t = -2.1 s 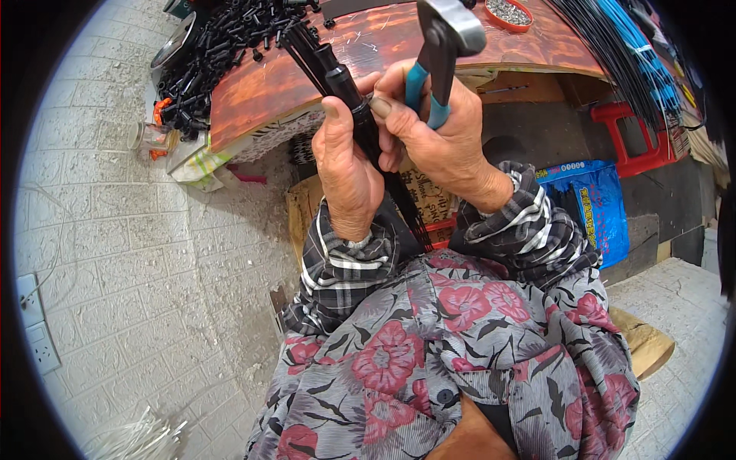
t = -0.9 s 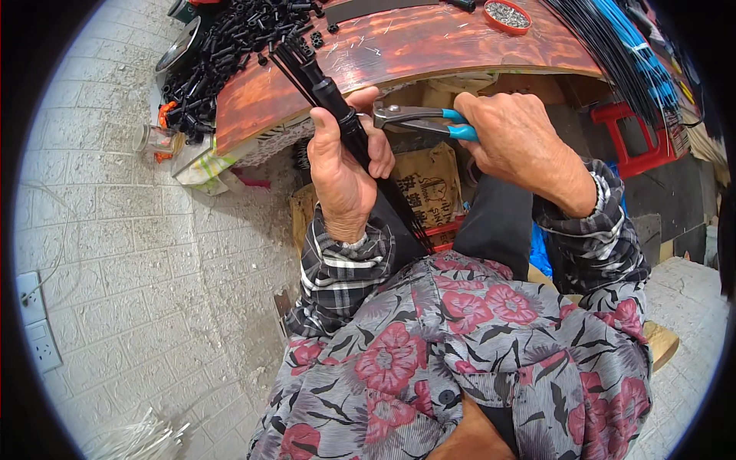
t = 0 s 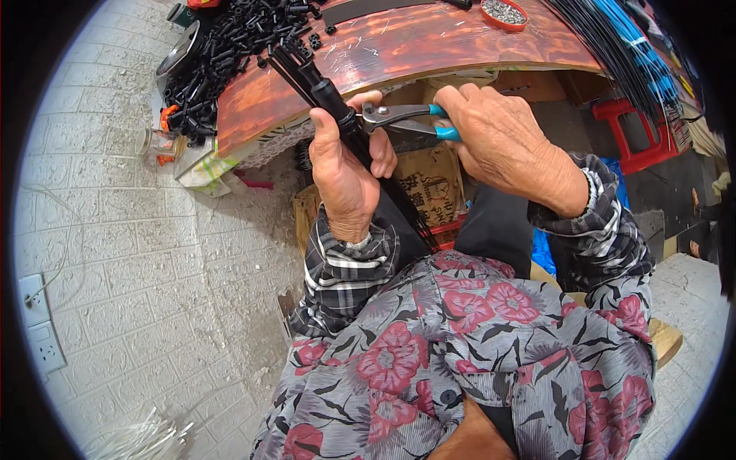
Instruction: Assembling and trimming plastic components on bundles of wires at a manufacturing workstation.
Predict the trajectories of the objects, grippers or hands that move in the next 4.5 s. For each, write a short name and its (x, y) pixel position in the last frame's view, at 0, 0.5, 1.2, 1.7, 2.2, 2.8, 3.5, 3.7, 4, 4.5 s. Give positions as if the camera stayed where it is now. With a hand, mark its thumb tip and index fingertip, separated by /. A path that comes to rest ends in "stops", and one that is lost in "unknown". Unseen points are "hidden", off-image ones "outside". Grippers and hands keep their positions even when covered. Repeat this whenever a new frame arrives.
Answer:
teal-handled cutting pliers: (428, 120) (426, 117) (426, 122) (417, 113) (410, 114) (431, 37) (440, 37) stops
bundle of black wire ribs: (365, 149) (364, 152) (356, 153) (361, 153) (357, 153) (346, 158) (329, 164) (285, 151) (384, 175) (441, 136)
left hand: (304, 113)/(378, 97) (305, 115)/(379, 101) (296, 117)/(367, 96) (299, 116)/(369, 96) (292, 118)/(361, 95) (272, 124)/(328, 91) (245, 133)/(298, 99) (169, 148)/(221, 92) (206, 169)/(223, 138) (391, 161)/(402, 150)
right hand: (458, 133)/(455, 112) (468, 119)/(463, 95) (451, 128)/(461, 114) (444, 114)/(453, 102) (442, 122)/(446, 103) (432, 49)/(452, 40) (411, 83)/(424, 80) (397, 226)/(410, 224) (386, 203)/(363, 170) (414, 179)/(425, 183)

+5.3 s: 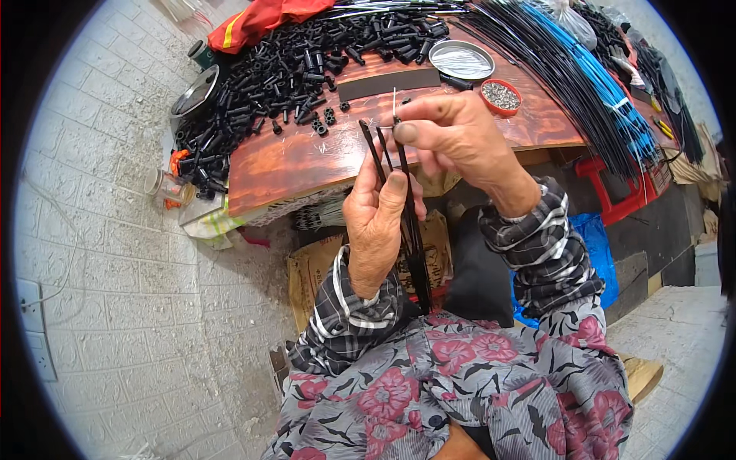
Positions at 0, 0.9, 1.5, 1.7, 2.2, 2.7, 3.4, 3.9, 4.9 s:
bundle of black wire ribs: (407, 219) (415, 233) (414, 235) (419, 233) (418, 232) (414, 232) (407, 211) (415, 205) (416, 229)
black notched plastic cap: (320, 128) (320, 128) (320, 128) (320, 128) (320, 128) (320, 128) (320, 128) (325, 136) (316, 109)
left hand: (393, 171)/(394, 144) (359, 131)/(383, 134) (352, 142)/(365, 141) (369, 145)/(383, 146) (354, 144)/(366, 142) (336, 145)/(343, 141) (376, 137)/(376, 123) (333, 141)/(324, 137) (306, 109)/(310, 107)
right hand: (398, 131)/(392, 130) (378, 168)/(400, 170) (406, 108)/(408, 166) (399, 111)/(408, 163) (383, 167)/(404, 177) (372, 170)/(409, 180) (385, 148)/(381, 150) (404, 135)/(393, 133) (382, 164)/(382, 167)

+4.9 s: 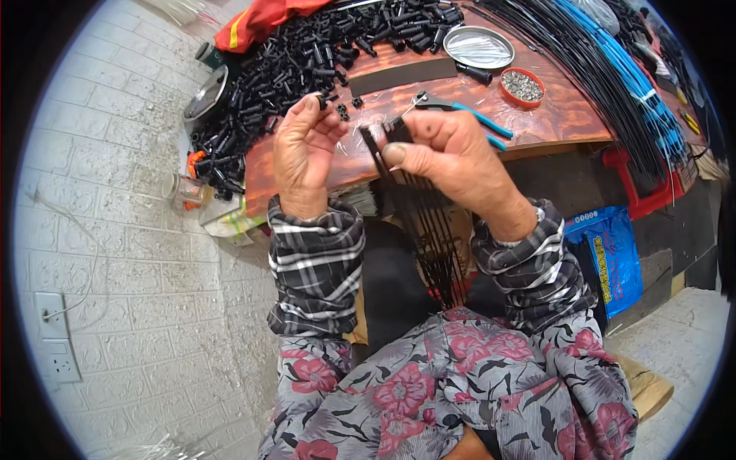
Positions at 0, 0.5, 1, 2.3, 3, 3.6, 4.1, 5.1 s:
black notched plastic cap: (321, 102) (335, 119) (345, 124) (361, 129) (353, 129) (345, 139) (360, 156) (382, 142)
left hand: (311, 103)/(316, 101) (311, 109)/(338, 98) (320, 111)/(351, 101) (341, 129)/(356, 111) (337, 137)/(346, 109) (322, 145)/(333, 118) (329, 161)/(352, 129) (360, 147)/(377, 112)
right hand: (386, 154)/(387, 156) (374, 166)/(407, 174) (372, 168)/(386, 175) (367, 168)/(384, 163) (367, 159)/(378, 165) (364, 161)/(379, 170) (368, 180)/(400, 177) (385, 172)/(391, 173)

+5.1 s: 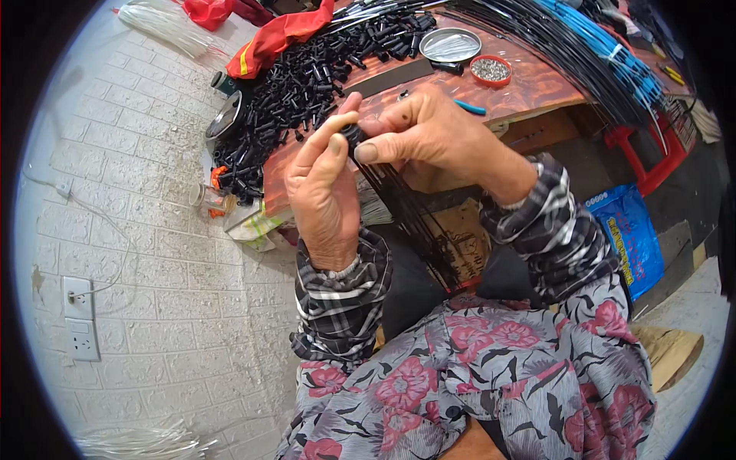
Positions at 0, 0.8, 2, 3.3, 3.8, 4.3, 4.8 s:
teal-handled cutting pliers: (458, 105) (458, 105) (458, 105) (458, 105) (450, 105) (424, 197) (415, 195)
bundle of black wire ribs: (411, 215) (415, 201) (409, 201) (410, 238) (394, 247) (387, 245) (391, 251)
black notched plastic cap: (351, 135) (385, 106) (375, 109) (378, 196) (355, 219) (346, 212) (355, 218)
left hand: (330, 141)/(348, 110) (372, 125)/(371, 111) (396, 123)/(413, 108) (349, 197)/(395, 209) (332, 226)/(378, 219) (320, 214)/(363, 186) (333, 220)/(369, 186)
right hand: (358, 161)/(371, 164) (393, 126)/(391, 124) (401, 132)/(402, 166) (407, 191)/(407, 184) (446, 109)/(459, 93) (446, 214)/(433, 200) (440, 191)/(426, 169)

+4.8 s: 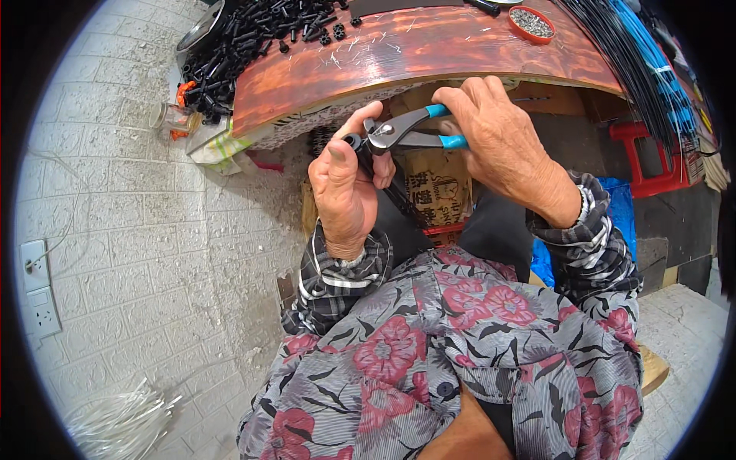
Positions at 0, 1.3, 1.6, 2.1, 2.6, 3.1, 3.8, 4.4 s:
teal-handled cutting pliers: (428, 128) (469, 158) (488, 190) (483, 184) (484, 180) (470, 161) (460, 146) (542, 22)
bundle of black wire ribs: (391, 189) (411, 214) (422, 227) (423, 224) (420, 221) (420, 205) (414, 203) (391, 167)
black notched plastic cap: (352, 143) (389, 175) (408, 186) (405, 181) (404, 177) (394, 158) (386, 152) (368, 141)
left hand: (327, 142)/(373, 107) (430, 189)/(422, 144) (448, 213)/(440, 151) (444, 200)/(439, 157) (443, 197)/(439, 154) (354, 127)/(425, 127) (344, 124)/(414, 123) (329, 129)/(390, 131)
right hand: (453, 130)/(445, 102) (493, 179)/(494, 134) (519, 252)/(495, 220) (510, 238)/(511, 211) (515, 237)/(518, 206) (499, 185)/(481, 156) (487, 145)/(490, 128) (526, 57)/(533, 53)

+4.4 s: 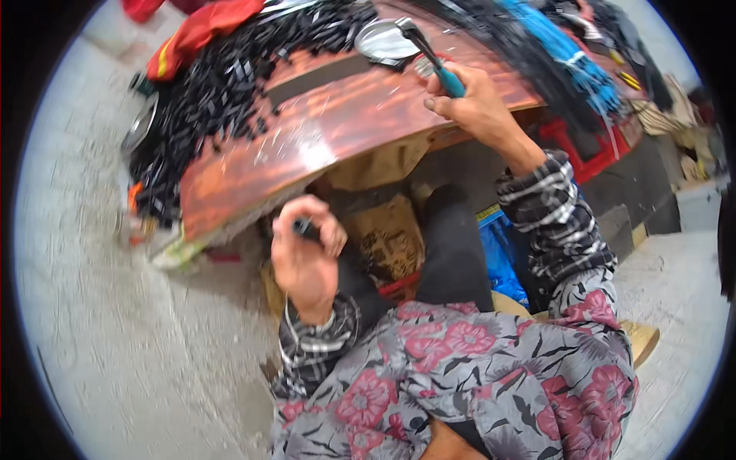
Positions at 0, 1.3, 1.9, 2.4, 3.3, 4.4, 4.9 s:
teal-handled cutting pliers: (436, 62) (443, 51) (475, 43) (487, 49) (481, 203) (400, 226) (393, 224)
bundle of black wire ribs: (328, 245) (368, 263) (375, 271) (383, 287) (376, 298) (377, 317) (377, 316)
black notched plastic cap: (302, 227) (343, 221) (354, 238) (357, 243) (354, 271) (353, 282) (357, 280)
left hand: (266, 223)/(319, 212) (338, 228)/(360, 223) (350, 246)/(373, 233) (352, 249)/(377, 240) (340, 278)/(373, 263) (338, 298)/(350, 238) (343, 294)/(354, 234)
right hand: (429, 101)/(435, 95) (460, 76)/(456, 71) (460, 69)/(463, 64) (463, 65)/(465, 62) (426, 253)/(425, 225) (373, 279)/(362, 257) (373, 277)/(357, 251)

